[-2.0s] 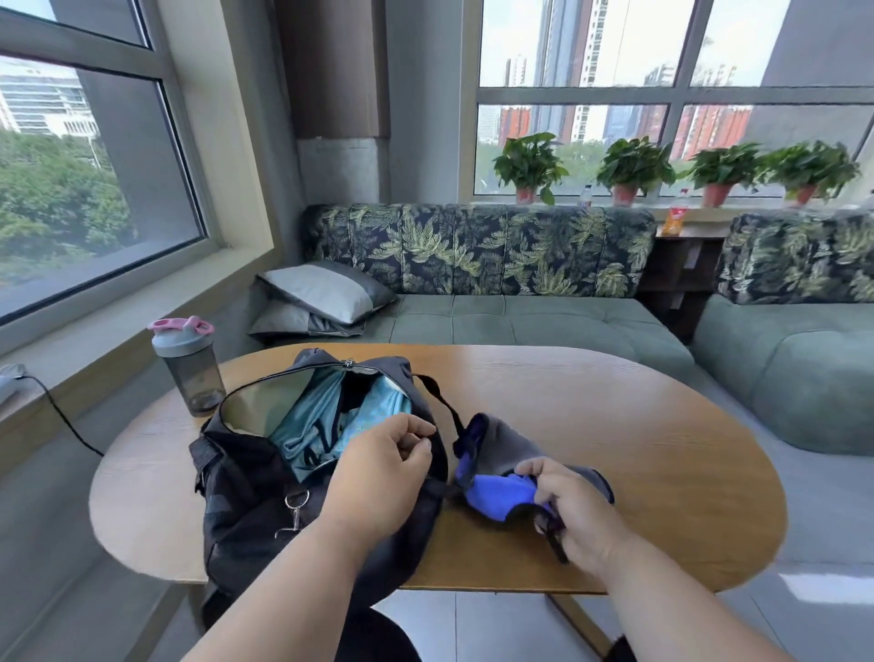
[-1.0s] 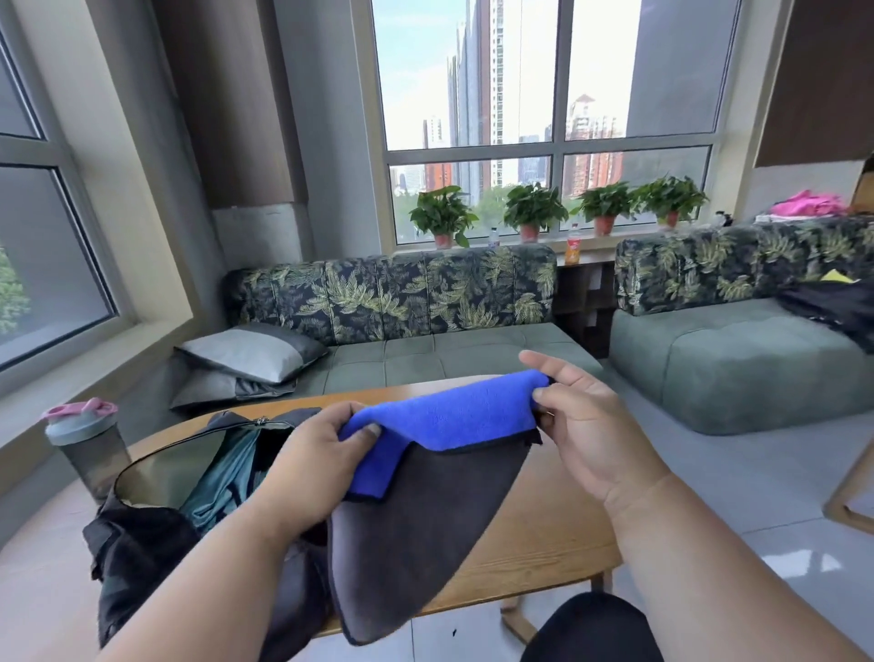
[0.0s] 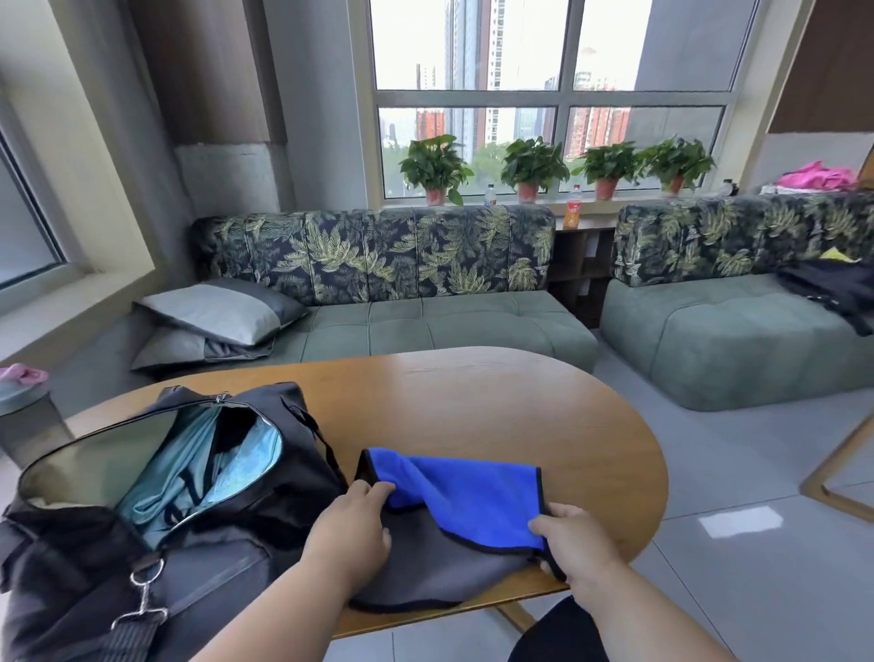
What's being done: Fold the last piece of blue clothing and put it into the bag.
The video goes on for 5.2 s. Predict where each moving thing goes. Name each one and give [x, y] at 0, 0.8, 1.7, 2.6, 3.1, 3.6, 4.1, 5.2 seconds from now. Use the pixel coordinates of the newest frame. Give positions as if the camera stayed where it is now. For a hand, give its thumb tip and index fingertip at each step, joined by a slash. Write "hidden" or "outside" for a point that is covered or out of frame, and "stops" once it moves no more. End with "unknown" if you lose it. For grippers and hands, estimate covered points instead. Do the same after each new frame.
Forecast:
blue and grey cloth: [453, 521] [448, 534] [457, 523] [457, 555] [457, 553] [460, 526] [456, 523] [473, 514]
left hand: [386, 521]/[393, 475] [357, 550]/[345, 527] [367, 561]/[351, 553] unknown
right hand: [536, 533]/[525, 527] [532, 557]/[549, 549] [536, 467]/[543, 492] [541, 550]/[570, 576] [540, 567]/[574, 595] [545, 514]/[566, 528] [556, 535]/[572, 542] [550, 472]/[555, 474]

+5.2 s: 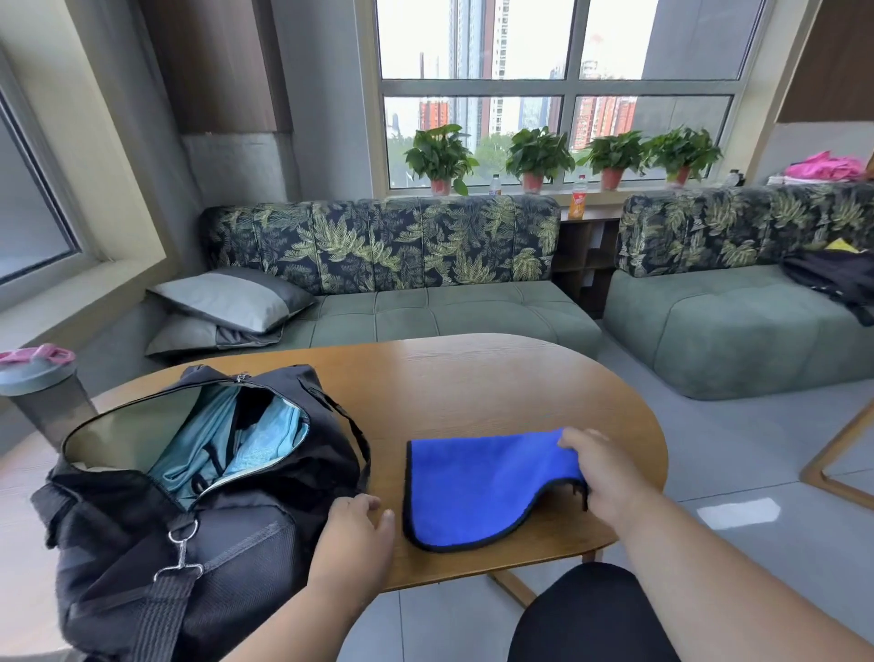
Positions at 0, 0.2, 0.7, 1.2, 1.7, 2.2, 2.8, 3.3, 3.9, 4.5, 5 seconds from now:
blue and grey cloth: [481, 485] [508, 398] [478, 488] [480, 491] [460, 500] [471, 493] [482, 495] [449, 496] [450, 512] [444, 522] [435, 520]
left hand: [385, 505]/[377, 493] [387, 506]/[384, 496] [399, 550]/[411, 493] [399, 545]/[413, 543] [411, 461]/[400, 474] [425, 487]/[415, 462] [420, 492]/[402, 457] [406, 545]/[418, 485] [405, 539]/[412, 548] [415, 523]/[401, 487] [397, 512]/[385, 492]
right hand: [554, 446]/[559, 448] [531, 359]/[544, 357] [481, 577]/[460, 535] [492, 573]/[502, 567] [498, 465]/[501, 475] [498, 452]/[505, 460] [510, 472]/[527, 477] [441, 551]/[413, 484] [473, 589]/[471, 558] [464, 513]/[461, 515] [456, 509]/[479, 524]

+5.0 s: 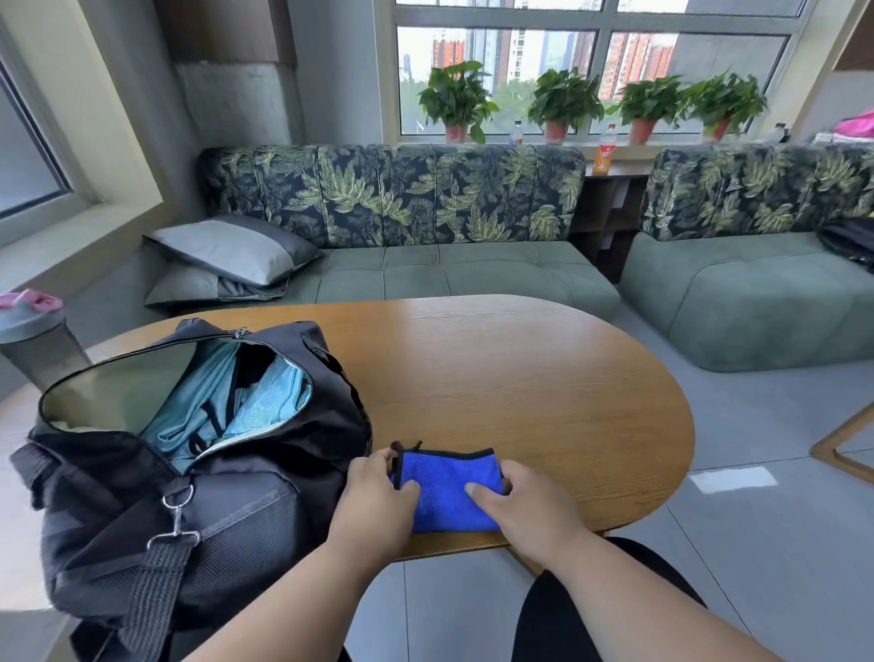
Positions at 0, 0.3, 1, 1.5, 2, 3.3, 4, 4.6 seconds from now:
blue and grey cloth: [448, 491] [452, 495] [360, 552] [156, 573] [143, 440] [226, 375] [155, 377] [155, 377]
black duffel bag: [191, 480] [191, 480] [191, 480] [191, 480] [191, 480] [191, 480] [191, 480] [255, 459]
left hand: [407, 481]/[395, 460] [430, 473]/[410, 487] [396, 473]/[378, 423] [319, 459]/[323, 452] [163, 431]/[170, 427] [300, 399]/[274, 357] [308, 427]/[304, 429] [270, 288]/[275, 314]
right hand: [471, 482]/[494, 498] [468, 487]/[482, 466] [455, 478]/[466, 468] [399, 443]/[413, 387] [423, 459]/[425, 438] [408, 455]/[399, 447] [412, 457]/[399, 458] [438, 455]/[431, 453]

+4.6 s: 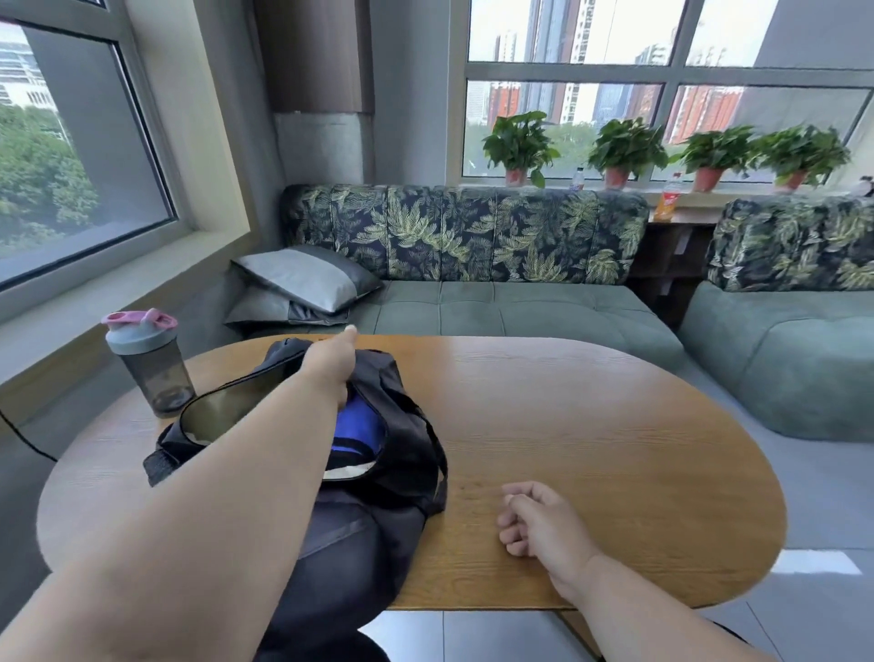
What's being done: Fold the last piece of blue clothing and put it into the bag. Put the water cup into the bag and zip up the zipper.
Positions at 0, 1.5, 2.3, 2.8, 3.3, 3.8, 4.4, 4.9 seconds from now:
black duffel bag: [335, 485] [434, 462] [444, 461] [444, 461] [444, 461] [475, 487] [475, 475] [470, 471]
shaker bottle with grey and pink lid: [152, 363] [152, 363] [164, 363] [191, 368] [349, 341] [517, 399] [534, 387] [559, 417]
left hand: [361, 323]/[358, 346] [207, 361]/[205, 341] [199, 333]/[142, 316] [204, 351]/[171, 326] [331, 332]/[290, 296] [510, 397]/[481, 347] [523, 387]/[494, 343] [560, 416]/[528, 367]
right hand: [509, 502]/[501, 499] [436, 392]/[429, 373] [384, 404]/[381, 392] [385, 401]/[380, 390] [542, 421]/[534, 412] [553, 463]/[570, 437] [584, 486]/[596, 487] [558, 474]/[592, 499]

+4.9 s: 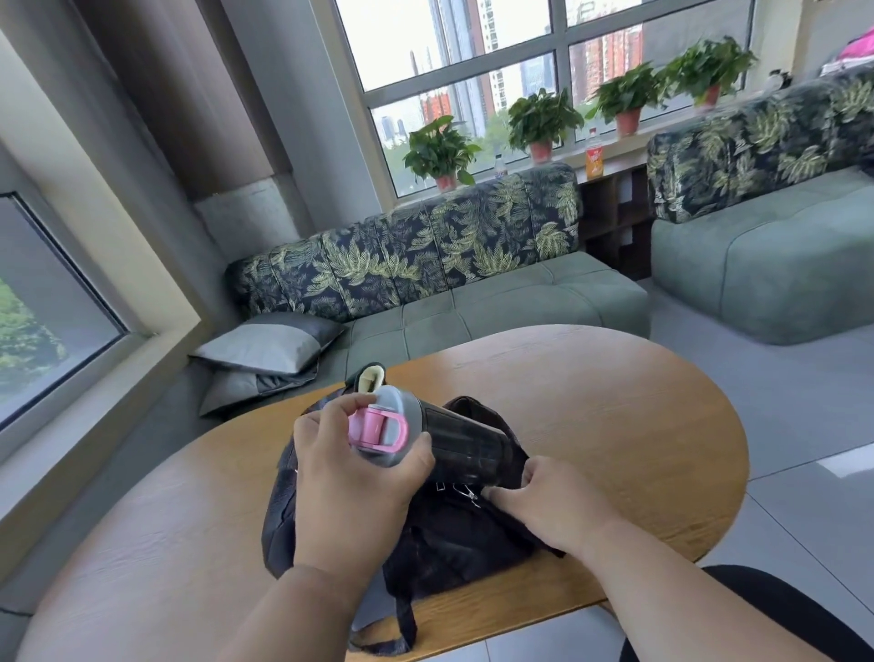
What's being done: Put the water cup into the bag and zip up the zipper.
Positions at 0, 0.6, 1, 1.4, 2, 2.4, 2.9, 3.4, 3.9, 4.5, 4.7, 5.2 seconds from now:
black duffel bag: [417, 505] [418, 506] [407, 498] [413, 500] [415, 493] [403, 502] [379, 516] [376, 509] [374, 514] [374, 516] [374, 514] [398, 508]
shaker bottle with grey and pink lid: [437, 440] [453, 431] [483, 420] [475, 435] [508, 400] [491, 438] [418, 503] [419, 515] [363, 530] [292, 517] stops
left hand: [430, 441]/[383, 403] [432, 442]/[393, 405] [500, 426]/[456, 395] [405, 412]/[407, 410] [451, 418]/[442, 441] [430, 395]/[418, 431] [425, 470]/[420, 436] [434, 452]/[430, 458] [420, 456]/[420, 452] [404, 445]/[410, 458] [390, 441]/[397, 454] [221, 471]/[227, 482]
right hand: [482, 487]/[525, 501] [525, 459]/[537, 475] [526, 449]/[539, 464] [468, 485]/[488, 411] [487, 462]/[515, 390] [493, 499]/[515, 434] [473, 498]/[497, 408] [482, 499]/[490, 443] [474, 494]/[477, 437] [424, 468]/[431, 457] [421, 475]/[429, 462] [475, 459]/[478, 451]

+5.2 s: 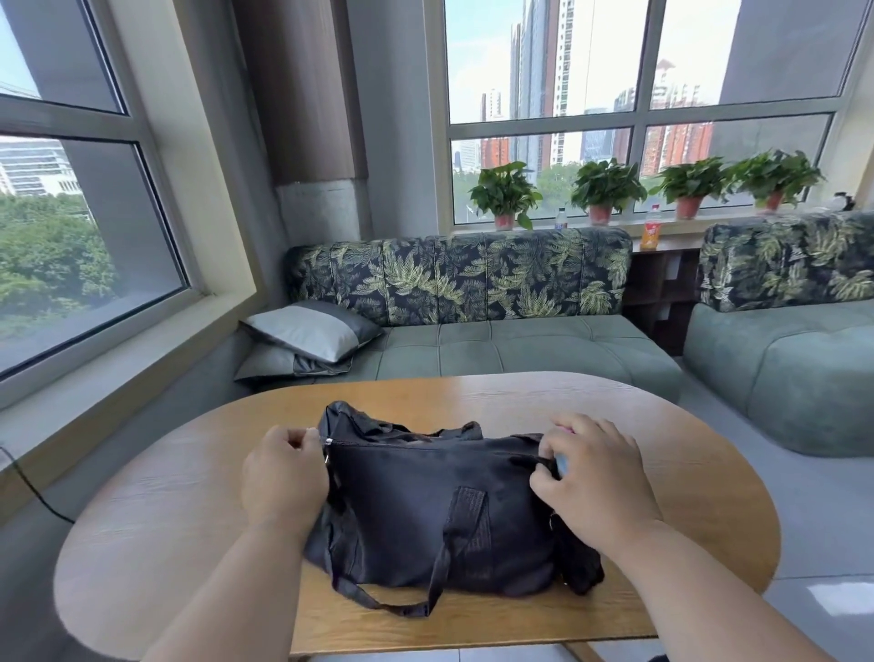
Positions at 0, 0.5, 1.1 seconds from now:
left hand: [310, 427]/[311, 439] [285, 405]/[286, 419] [316, 414]/[297, 422]
right hand: [541, 473]/[546, 466] [560, 447]/[569, 443] [578, 436]/[580, 421]

